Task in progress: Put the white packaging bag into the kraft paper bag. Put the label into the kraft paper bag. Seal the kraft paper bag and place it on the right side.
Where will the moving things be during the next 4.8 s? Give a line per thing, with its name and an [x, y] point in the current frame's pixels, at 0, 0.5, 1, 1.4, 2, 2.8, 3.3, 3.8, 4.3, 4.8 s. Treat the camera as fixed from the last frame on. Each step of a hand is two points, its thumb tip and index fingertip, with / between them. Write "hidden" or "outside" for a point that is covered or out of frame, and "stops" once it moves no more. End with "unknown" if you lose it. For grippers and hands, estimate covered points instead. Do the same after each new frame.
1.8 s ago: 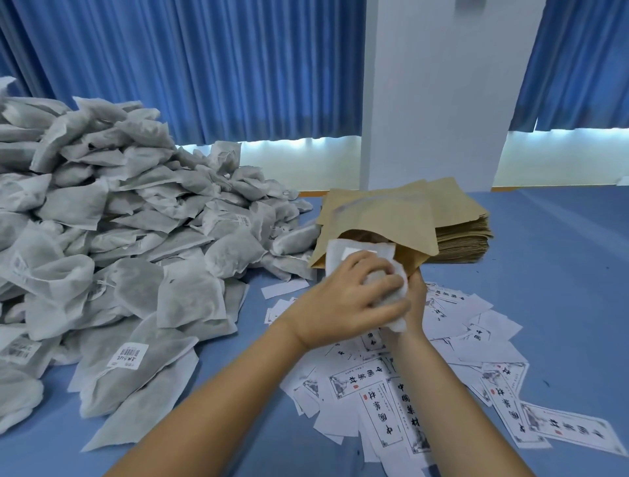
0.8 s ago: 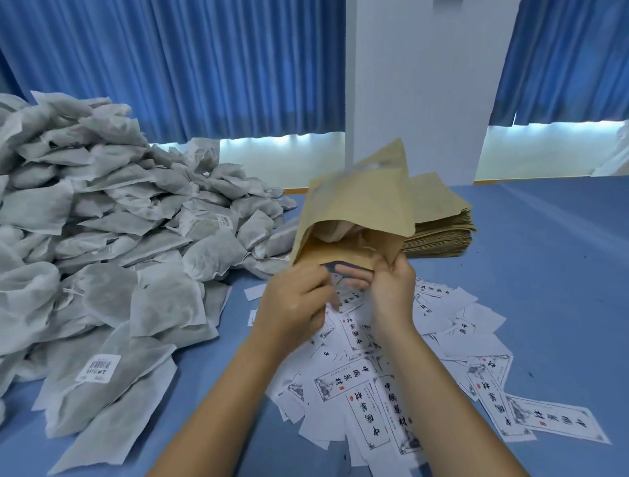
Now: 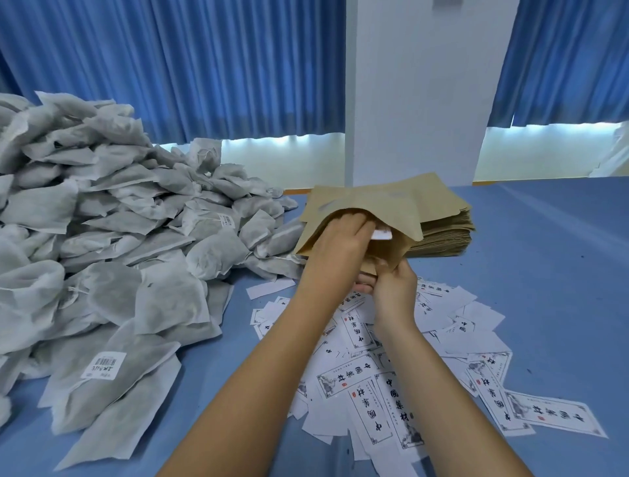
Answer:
kraft paper bag with clear window: [360, 210] [340, 214] [324, 224] [333, 224] [331, 227] [329, 239] [356, 221] [343, 237] stops
left hand: [363, 241]/[369, 225] [358, 251]/[363, 252] [334, 255]/[335, 263] [340, 255]/[353, 270] [333, 245]/[333, 256] [338, 256]/[351, 280] [356, 266]/[390, 319] [318, 273]/[315, 270] [318, 272]/[316, 269] [320, 271]/[321, 269]
right hand: [380, 259]/[372, 246] [368, 261]/[361, 257] [353, 270]/[345, 272] [359, 269]/[353, 264] [353, 270]/[344, 269] [360, 248]/[346, 260] [392, 248]/[385, 237] [389, 268]/[385, 275] [381, 265]/[382, 274] [375, 271]/[382, 274]

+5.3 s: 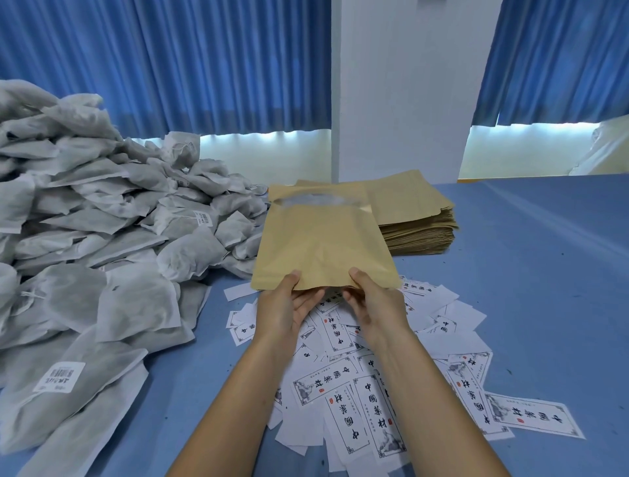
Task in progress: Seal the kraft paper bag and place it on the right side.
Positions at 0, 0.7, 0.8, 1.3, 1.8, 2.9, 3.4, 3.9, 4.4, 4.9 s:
kraft paper bag with clear window: [324, 239] [335, 239] [338, 240] [346, 241] [343, 241] [332, 240] [325, 238] [319, 240] [436, 222] outside
left hand: [301, 271]/[302, 268] [294, 272]/[294, 277] [295, 275]/[297, 282] [319, 283]/[319, 287] [305, 272]/[306, 274] [283, 266]/[286, 267] [276, 265]/[276, 269] [279, 270]/[272, 265] [426, 250]/[412, 235] outside
right hand: [346, 270]/[352, 271] [347, 272]/[357, 270] [342, 268]/[349, 267] [323, 281]/[327, 281] [335, 272]/[345, 265] [360, 266]/[371, 267] [373, 265]/[378, 273] [375, 287]/[361, 281] [559, 305]/[542, 294] outside

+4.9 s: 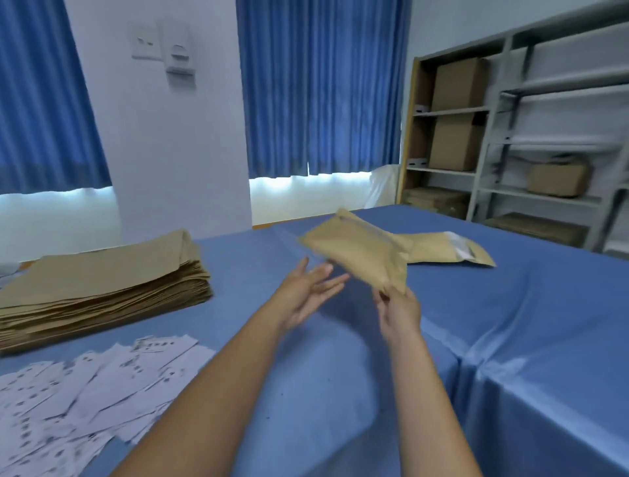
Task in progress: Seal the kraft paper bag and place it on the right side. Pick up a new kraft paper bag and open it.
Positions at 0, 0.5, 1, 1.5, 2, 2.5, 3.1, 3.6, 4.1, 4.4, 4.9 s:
kraft paper bag with clear window: [362, 251] [373, 260] stops
plain kraft paper bag: [98, 272] [98, 272] [73, 271] outside outside outside outside outside outside outside outside
left hand: [331, 270]/[314, 257] [272, 296]/[268, 270] [145, 295]/[152, 272] outside [6, 381]/[11, 367] outside/[2, 374] outside outside outside outside outside
right hand: [381, 288]/[379, 275] [307, 317]/[302, 317] [264, 331]/[255, 329] [76, 321]/[81, 314] [31, 364]/[43, 351] outside/[3, 368] [20, 372]/outside [18, 368]/outside [21, 368]/outside [17, 369]/[8, 372] [37, 360]/[20, 360]

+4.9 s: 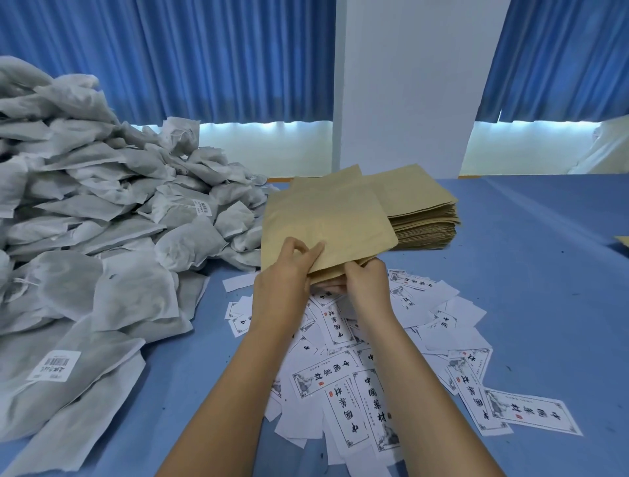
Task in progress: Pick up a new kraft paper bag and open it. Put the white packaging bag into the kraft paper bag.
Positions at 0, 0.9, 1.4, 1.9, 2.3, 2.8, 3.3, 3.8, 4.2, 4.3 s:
plain kraft paper bag: [324, 224] [372, 211] [377, 212] [374, 214] [373, 216] [364, 212] [375, 200] [324, 201] [344, 201] [314, 202]
white fabric sachet: [247, 238] [247, 238] [268, 227] [270, 248] [261, 260] [329, 279] [350, 231] hidden hidden hidden
left hand: [297, 279]/[319, 240] [296, 234]/[276, 186] [276, 248]/[263, 229] [283, 263]/[254, 223] [279, 246]/[267, 249] [347, 261]/[354, 266] [355, 215]/[365, 218] [312, 201]/[306, 200] [355, 236]/[352, 241] [334, 242]/[331, 255]
right hand: [344, 266]/[330, 261] [387, 248]/[378, 250] [387, 245]/[373, 253] [384, 246]/[370, 250] [381, 248]/[367, 252] [366, 250]/[356, 258] [367, 246]/[361, 231] [338, 251]/[333, 231] [352, 250]/[347, 227] [337, 260]/[331, 223]

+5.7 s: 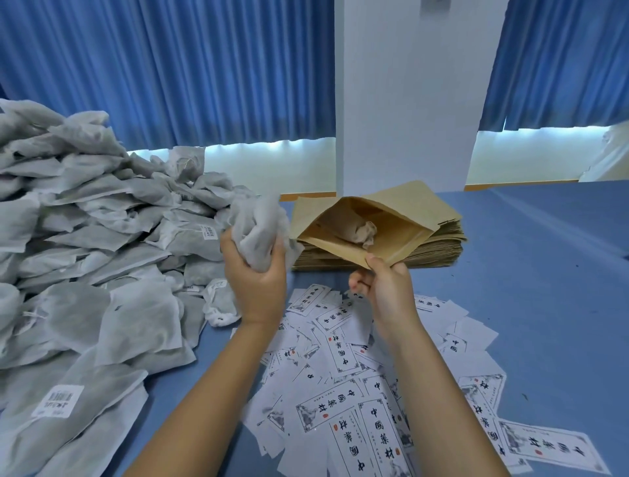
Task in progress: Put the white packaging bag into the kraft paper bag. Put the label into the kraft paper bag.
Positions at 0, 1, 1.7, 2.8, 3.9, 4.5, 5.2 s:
plain kraft paper bag: [366, 226] [339, 231] [339, 237] [326, 227] [350, 240] [354, 236] [357, 235]
white fabric sachet: [258, 231] hidden [334, 240] hidden hidden hidden hidden
white fabric sachet with barcode: [222, 301] [222, 301] [214, 295] hidden [342, 247] [338, 238] [341, 238]
white printed paper label: hidden hidden [269, 334] hidden [265, 358] [276, 353] [292, 282]
left hand: [280, 233]/[244, 220] [332, 245]/[331, 232] [248, 287]/[225, 269] [329, 250]/[332, 225] [277, 339]/[280, 331] [293, 337]/[278, 340] [282, 275]/[299, 269]
right hand: [368, 256]/[370, 256] [347, 296]/[339, 287] [339, 281]/[332, 274] [329, 291]/[327, 275] [346, 288]/[342, 274] [357, 267]/[351, 262] [373, 254]/[355, 253]

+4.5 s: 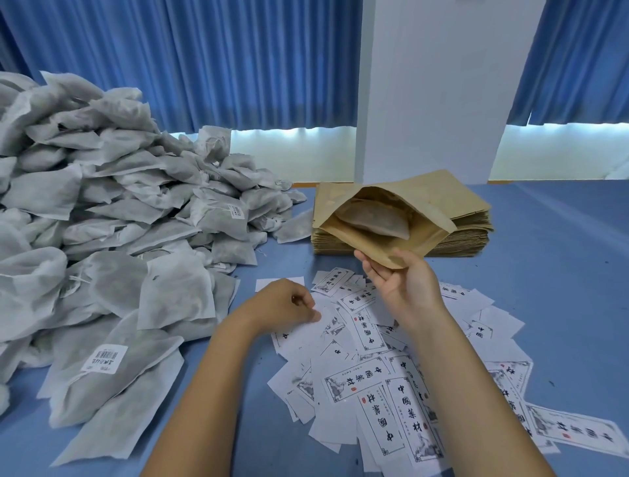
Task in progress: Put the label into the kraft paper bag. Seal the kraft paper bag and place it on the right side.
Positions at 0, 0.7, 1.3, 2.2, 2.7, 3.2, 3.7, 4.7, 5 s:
plain kraft paper bag: [385, 218] [389, 218] [373, 217] [371, 226] [356, 230] [353, 231] [354, 231] [358, 231] [364, 232]
white printed paper label: [303, 329] [324, 259] hidden hidden hidden hidden hidden hidden hidden
left hand: [320, 315]/[306, 316] [317, 252]/[332, 248] [357, 254]/[368, 229] [364, 251]/[369, 276] [329, 260]/[329, 265] [324, 261]/[325, 264] [326, 260]/[326, 264] [332, 261]/[333, 262] [338, 261]/[337, 260]
right hand: [386, 249]/[381, 244] [404, 237]/[386, 236] [372, 271]/[369, 257] [388, 253]/[379, 244] [398, 263]/[407, 267] [414, 260]/[412, 273] [387, 264]/[391, 268] [368, 266]/[372, 264] [364, 269]/[367, 266]

